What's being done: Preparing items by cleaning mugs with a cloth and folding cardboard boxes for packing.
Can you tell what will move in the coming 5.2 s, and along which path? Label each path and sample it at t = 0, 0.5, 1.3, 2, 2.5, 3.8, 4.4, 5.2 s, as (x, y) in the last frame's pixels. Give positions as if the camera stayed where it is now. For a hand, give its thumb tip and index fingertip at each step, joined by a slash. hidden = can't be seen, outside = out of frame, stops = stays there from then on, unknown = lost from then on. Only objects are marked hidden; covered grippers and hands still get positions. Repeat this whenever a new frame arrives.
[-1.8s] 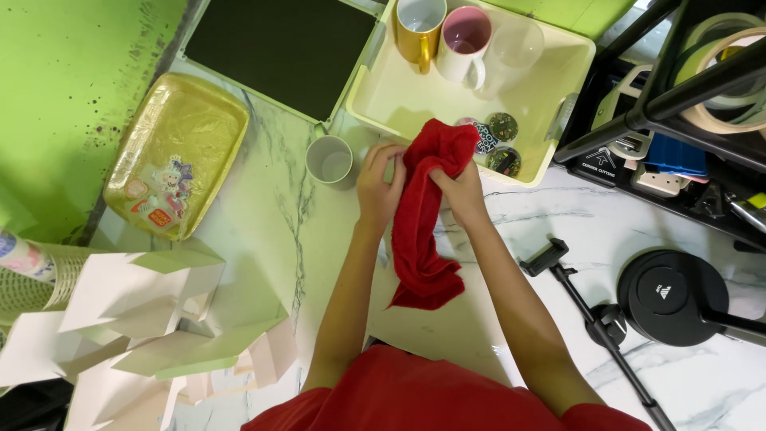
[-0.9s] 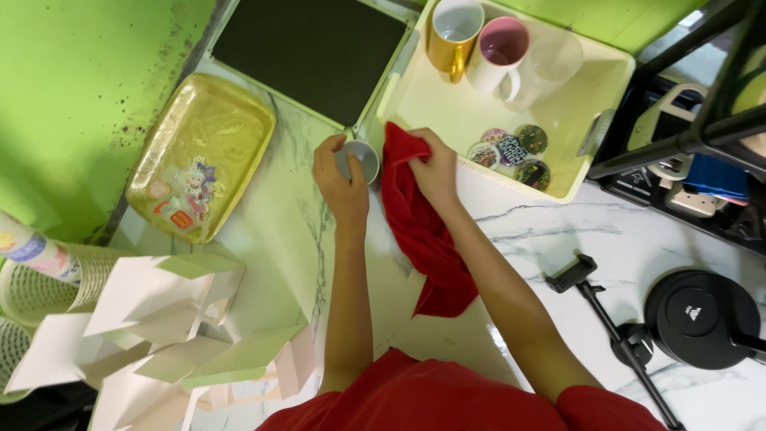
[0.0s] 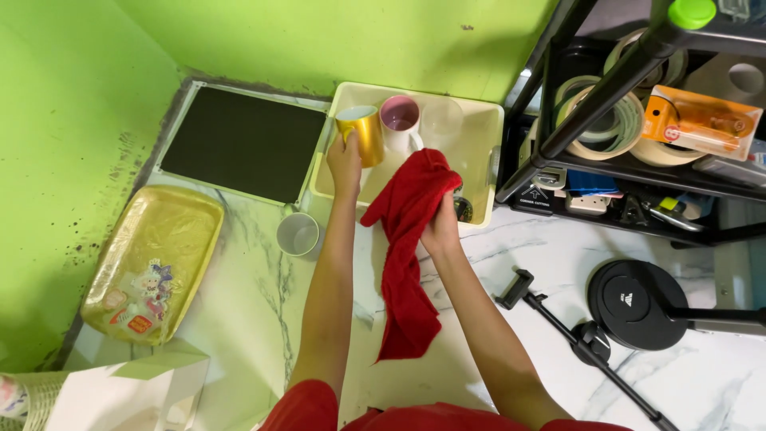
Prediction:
gold mug: (360, 135) (384, 213) (407, 293) (409, 282) (399, 277) (413, 345) (413, 332) (290, 300)
red cloth: (408, 239) (404, 260) (439, 304) (441, 294) (429, 301) (449, 328) (429, 365) (389, 319)
left hand: (353, 130)/(358, 138) (357, 209)/(356, 233) (366, 274)/(389, 260) (375, 269)/(405, 254) (368, 257)/(402, 242) (415, 361)/(450, 330) (422, 356)/(448, 327) (323, 298)/(266, 289)
right hand: (451, 183)/(425, 171) (412, 213)/(434, 172) (452, 274)/(440, 256) (443, 271)/(436, 248) (443, 284)/(443, 259) (420, 361)/(403, 346) (419, 364)/(401, 338) (368, 282)/(363, 280)

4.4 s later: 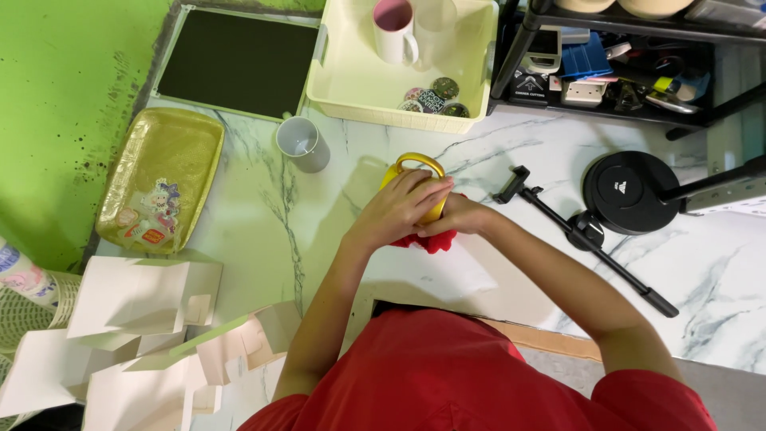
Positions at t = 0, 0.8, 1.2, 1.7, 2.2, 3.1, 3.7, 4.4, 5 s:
gold mug: (416, 192) (300, 181) (287, 172) (278, 173) stops
white mug with pink interior: (394, 29) (394, 29) (394, 29) (394, 29) (394, 29) (386, 59) (423, 151) (438, 162) (433, 215)
red cloth: (433, 238) (394, 200) (392, 205) (393, 175) (417, 152) (421, 146) (439, 183) (453, 197) (459, 164)
left hand: (426, 224)/(449, 187) (329, 184)/(274, 173) (312, 173)/(261, 168) (354, 157)/(345, 140) (412, 57)/(402, 48) (343, 59)/(350, 81) (389, 151)/(389, 175) (426, 169)/(409, 146) (437, 251)/(421, 178)
right hand: (424, 237)/(406, 217) (371, 164)/(366, 167) (353, 180)/(351, 182) (392, 177)/(381, 138) (440, 105)/(450, 83) (427, 115)/(428, 94) (463, 136)/(449, 125) (459, 185)/(474, 157) (483, 171)/(456, 166)

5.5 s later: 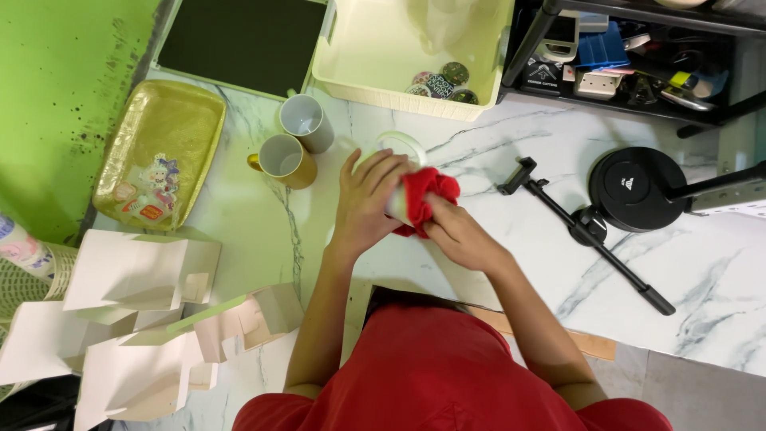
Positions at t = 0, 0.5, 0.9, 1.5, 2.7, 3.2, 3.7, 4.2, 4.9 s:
white mug with pink interior: (401, 194) (434, 206) (412, 210) (346, 210) (282, 201) stops
frosted glass mug: (444, 22) (444, 22) (444, 22) (444, 22) (444, 22) (444, 22) outside (438, 69) (450, 174)
red cloth: (426, 195) (435, 243) (430, 235) (397, 214) (409, 191) (469, 153) (465, 162) (447, 139) (477, 189)
left hand: (408, 215)/(407, 165) (425, 210)/(446, 192) (404, 233)/(421, 192) (374, 226)/(339, 191) (395, 185)/(378, 160) (449, 50)/(446, 30) (442, 17)/(429, 20) (416, 79)/(425, 79) (408, 155)/(412, 177)
right hand: (429, 225)/(417, 199) (415, 218)/(410, 214) (404, 232)/(386, 218) (385, 190)/(367, 186) (423, 161)/(415, 144) (530, 111)/(505, 96) (527, 110)/(500, 99) (469, 99)/(471, 80) (500, 162)/(459, 151)

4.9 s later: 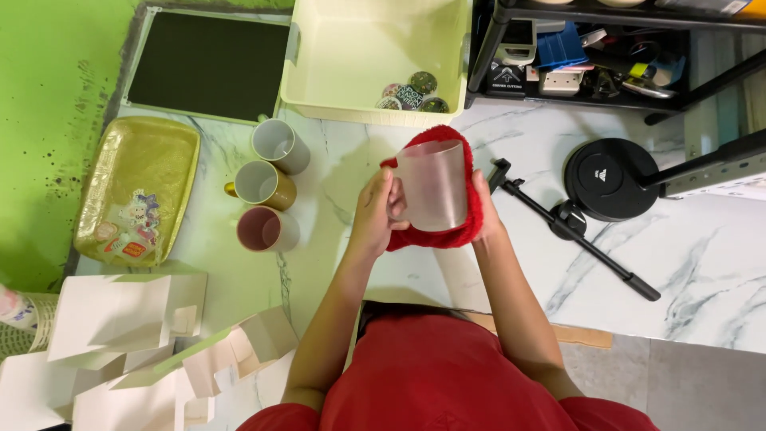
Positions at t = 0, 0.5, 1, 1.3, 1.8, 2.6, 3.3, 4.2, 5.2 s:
frosted glass mug: (432, 186) (411, 171) (401, 205) (407, 204) (397, 215) (409, 219) (376, 213) (317, 223) (304, 230)
red cloth: (461, 198) (436, 182) (434, 200) (445, 203) (421, 193) (416, 258) (418, 233) (417, 216) (417, 216)
white cardboard box: (235, 354) (235, 354) (235, 354) (235, 354) (235, 354) (235, 354) (235, 354) (235, 354) (245, 317)
left hand: (390, 171)/(396, 192) (408, 181)/(406, 161) (367, 208)/(403, 180) (386, 205)/(388, 174) (415, 236)/(393, 187) (404, 230)/(429, 206) (387, 232)/(366, 192) (346, 228)/(293, 223) (209, 393)/(180, 373)
right hand: (480, 170)/(440, 162) (429, 183)/(444, 153) (435, 179)/(425, 161) (466, 164)/(446, 161) (423, 226)/(407, 204) (397, 229)/(389, 218) (426, 208)/(409, 200) (343, 249)/(334, 209) (279, 303)/(236, 282)

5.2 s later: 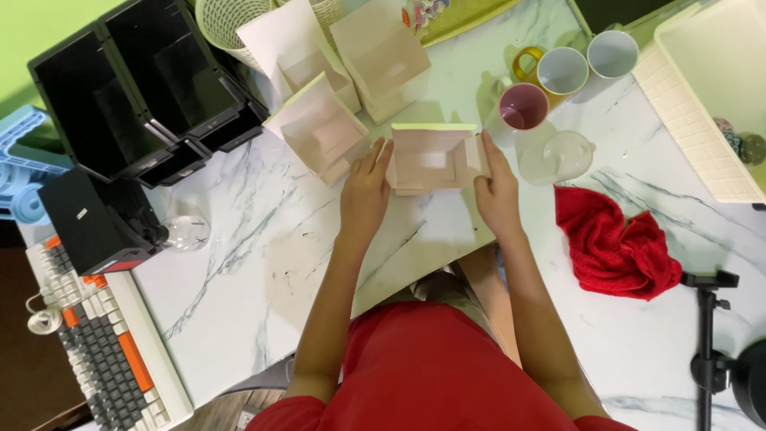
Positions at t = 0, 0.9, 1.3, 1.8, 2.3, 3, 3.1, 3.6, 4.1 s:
frosted glass mug: (555, 157) (555, 157) (568, 152) (587, 147) (475, 161) (466, 162) (467, 160) (464, 164) (473, 166)
white cardboard box: (433, 159) (450, 144) (472, 153) (477, 153) (466, 147) (469, 143) (470, 141) (471, 143) (478, 151)
left hand: (382, 179)/(390, 145) (446, 194)/(411, 125) (456, 197)/(431, 134) (470, 197)/(437, 133) (460, 201)/(435, 129) (461, 201)/(439, 128) (460, 202)/(439, 129) (462, 203)/(437, 130) (464, 197)/(421, 135)
right hand: (485, 180)/(486, 131) (500, 170)/(517, 141) (537, 166)/(600, 135) (556, 163)/(642, 122) (465, 187)/(505, 130) (451, 188)/(483, 138) (451, 183)/(492, 135) (447, 189)/(483, 140) (526, 176)/(569, 146)

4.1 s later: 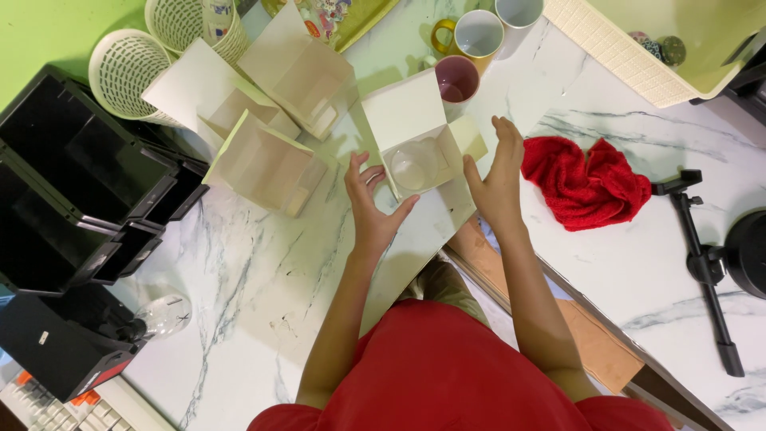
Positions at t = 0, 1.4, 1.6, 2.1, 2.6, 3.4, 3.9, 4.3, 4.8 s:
red cloth: (586, 182) (586, 182) (586, 182) (586, 182) (586, 182) (586, 182) (609, 186) (648, 216) (679, 218)
white cardboard box: (415, 150) (422, 159) (422, 159) (421, 159) (422, 159) (422, 154) (481, 146) (582, 133) (670, 132)
left hand: (417, 197)/(355, 152) (408, 190)/(402, 160) (409, 191)/(411, 169) (408, 194)/(415, 175) (415, 197)/(420, 176) (423, 184)/(418, 173) (475, 180)/(469, 165) (563, 164)/(562, 147) (636, 154)/(639, 137)
right hand: (469, 158)/(497, 119) (445, 180)/(441, 148) (448, 178)/(438, 155) (447, 181)/(437, 159) (446, 183)/(438, 160) (446, 183)/(448, 157) (533, 182)/(536, 173) (575, 209)/(582, 208) (558, 248)/(565, 215)

